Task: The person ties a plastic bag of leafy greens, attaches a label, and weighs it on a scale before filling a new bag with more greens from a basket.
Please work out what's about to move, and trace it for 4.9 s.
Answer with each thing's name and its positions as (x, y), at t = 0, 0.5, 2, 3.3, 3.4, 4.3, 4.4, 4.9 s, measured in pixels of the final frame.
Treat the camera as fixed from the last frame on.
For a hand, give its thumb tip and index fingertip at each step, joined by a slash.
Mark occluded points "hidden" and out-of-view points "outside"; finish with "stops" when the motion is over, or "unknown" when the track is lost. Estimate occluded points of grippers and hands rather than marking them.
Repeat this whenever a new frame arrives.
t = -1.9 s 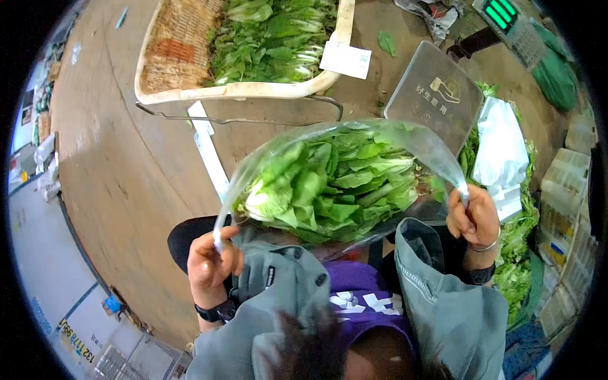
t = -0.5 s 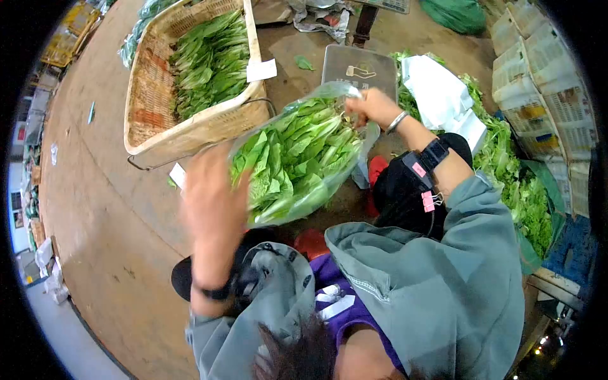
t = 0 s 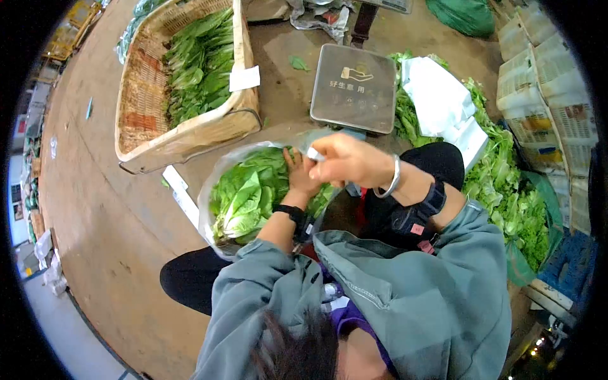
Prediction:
clear plastic bag of leafy greens: (263, 195) (264, 193) (232, 196) (274, 185) (281, 181) (281, 191) (283, 191) (280, 184)
left hand: (330, 166)/(318, 144) (222, 217)/(196, 205) (275, 194)/(276, 179) (214, 222)/(213, 202) (237, 205)/(247, 184) (314, 203)/(324, 182) (313, 209)/(320, 189) (306, 172)/(309, 180)
right hand: (311, 173)/(313, 174) (304, 124)/(301, 125) (299, 199)/(293, 191) (260, 201)/(246, 177) (265, 205)/(252, 181) (302, 229)/(302, 222) (301, 211)/(300, 207) (314, 174)/(302, 172)

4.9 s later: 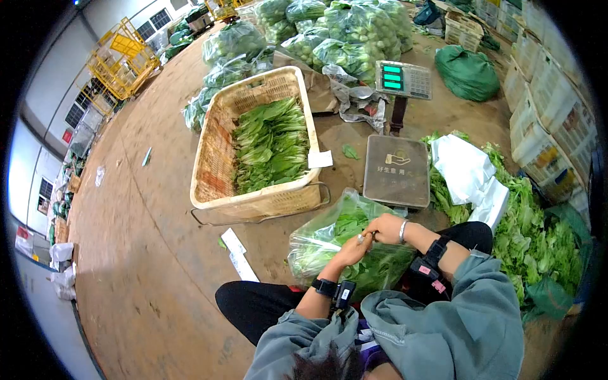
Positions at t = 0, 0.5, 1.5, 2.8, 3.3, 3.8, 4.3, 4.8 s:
clear plastic bag of leafy greens: (349, 242) (351, 242) (359, 254) (351, 247) (359, 240) (354, 245) (349, 249) (347, 251)
left hand: (369, 232)/(370, 241) (373, 232)/(373, 236) (359, 232)/(358, 230) (352, 238)/(353, 231) (356, 241)/(352, 242) (362, 236)/(362, 244) (354, 256)/(349, 260) (351, 231)/(350, 237)
right hand: (376, 232)/(366, 232) (374, 233)/(367, 232) (368, 220)/(370, 222) (354, 231)/(354, 228) (363, 225)/(363, 226) (358, 221)/(356, 219) (361, 229)/(359, 229) (359, 248)/(356, 244)

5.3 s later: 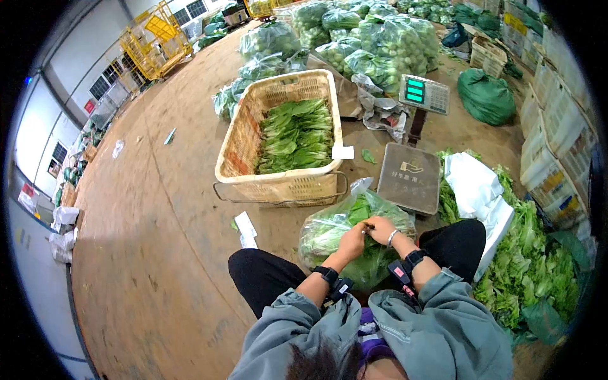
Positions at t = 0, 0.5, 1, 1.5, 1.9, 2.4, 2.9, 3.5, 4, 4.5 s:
small clear plastic scrap: (361, 185) (361, 185) (361, 185) (361, 185) (361, 185) (361, 185) (361, 185) (361, 185) (358, 170) (437, 237)
left hand: (364, 229)/(365, 225) (361, 231)/(364, 229) (363, 230)/(365, 226) (362, 228)/(360, 225) (365, 224)/(363, 222) (362, 226)/(357, 226) (362, 235)/(359, 236) (356, 266)/(366, 254) (377, 256)/(373, 256) (360, 200)/(344, 203)
right hand: (368, 228)/(364, 224) (366, 233)/(368, 228) (366, 229)/(366, 226) (368, 231)/(369, 230) (368, 231)/(368, 231) (362, 224)/(362, 223) (364, 217)/(367, 218) (377, 193)/(385, 180) (364, 164)/(360, 166) (442, 237)/(445, 235)

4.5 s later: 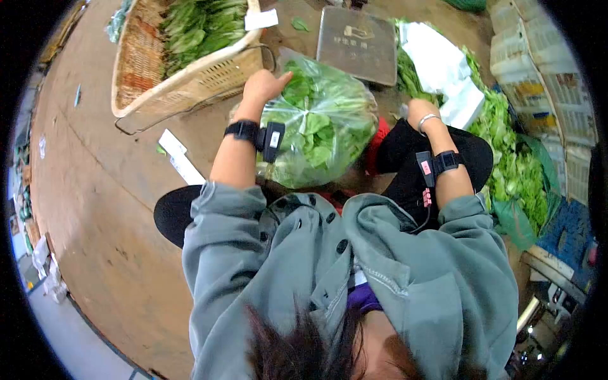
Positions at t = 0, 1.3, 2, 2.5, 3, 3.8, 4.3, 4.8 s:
clear plastic bag of leafy greens: (309, 123) (311, 118) (317, 120) (300, 124) (294, 116) (309, 120) (305, 117) (304, 122)
white label sticker: (261, 19) (261, 19) (261, 19) (261, 19) (255, 7) (298, 125) (315, 83) (309, 88)
small clear plastic scrap: (404, 111) (391, 114) stops
left hand: (289, 70)/(268, 79) (269, 83)/(279, 86) (280, 79)/(284, 83) (271, 86)/(273, 87) (269, 76)/(256, 72) (283, 74)/(284, 73) (297, 111)/(299, 108) (298, 115)/(299, 112)
right hand: (410, 112)/(414, 110) (310, 154)/(316, 150) (310, 157)/(312, 153) (282, 15)/(297, 17) outside (322, 149)/(309, 120) (314, 109)/(317, 79) (316, 113)/(322, 81)

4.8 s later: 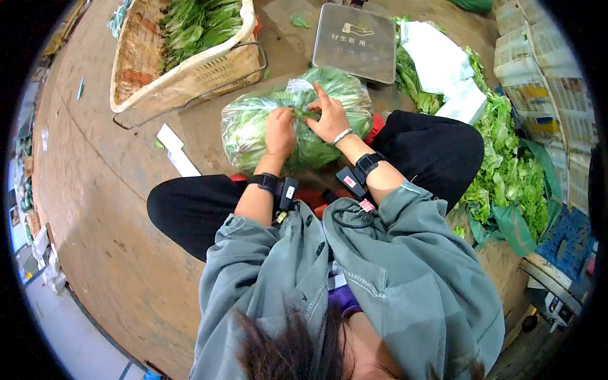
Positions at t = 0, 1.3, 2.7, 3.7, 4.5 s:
white label sticker: (300, 86) (314, 62) (312, 118) (306, 111) (316, 108)
left hand: (292, 113)/(293, 110) (291, 124)/(296, 117) (304, 124)/(301, 110) (301, 123)/(300, 108) (235, 112)/(220, 117)
right hand: (310, 112)/(315, 79) (329, 72)/(340, 55) (316, 110)/(318, 98) (308, 122)/(301, 98) (345, 81)/(359, 73)

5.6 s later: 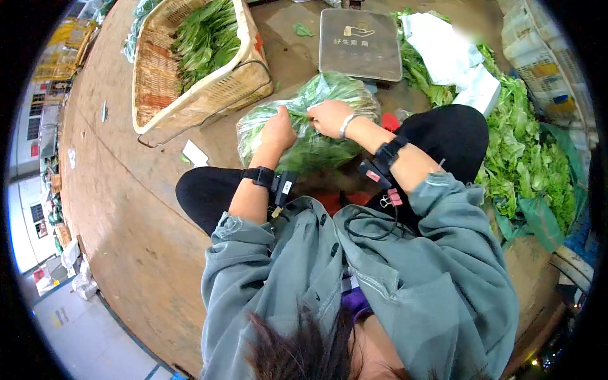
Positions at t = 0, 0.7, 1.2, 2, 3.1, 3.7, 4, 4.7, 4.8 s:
clear plastic bag of leafy greens: (307, 123) (303, 126) (304, 124) (307, 125) (305, 122) (305, 104) (304, 102) (298, 99) (298, 97)
white label sticker: (314, 116) (322, 125) (321, 122) (320, 118) (323, 117) (318, 116) (318, 111) (316, 105) (317, 103)
left hand: (290, 124)/(284, 114) (287, 124)/(284, 120) (287, 119)/(286, 114) (287, 121)/(289, 119) (301, 124)/(298, 121) (300, 116)/(298, 124) (302, 112)/(301, 116) (303, 112)/(303, 115) (303, 108)/(303, 111)
right hand: (316, 120)/(318, 118) (302, 108)/(297, 107) (298, 103)/(296, 98) (314, 104)/(313, 99) (328, 56)/(319, 48) (337, 40)/(336, 39) (336, 109)/(340, 115) (327, 96)/(330, 94) (331, 88)/(332, 87)

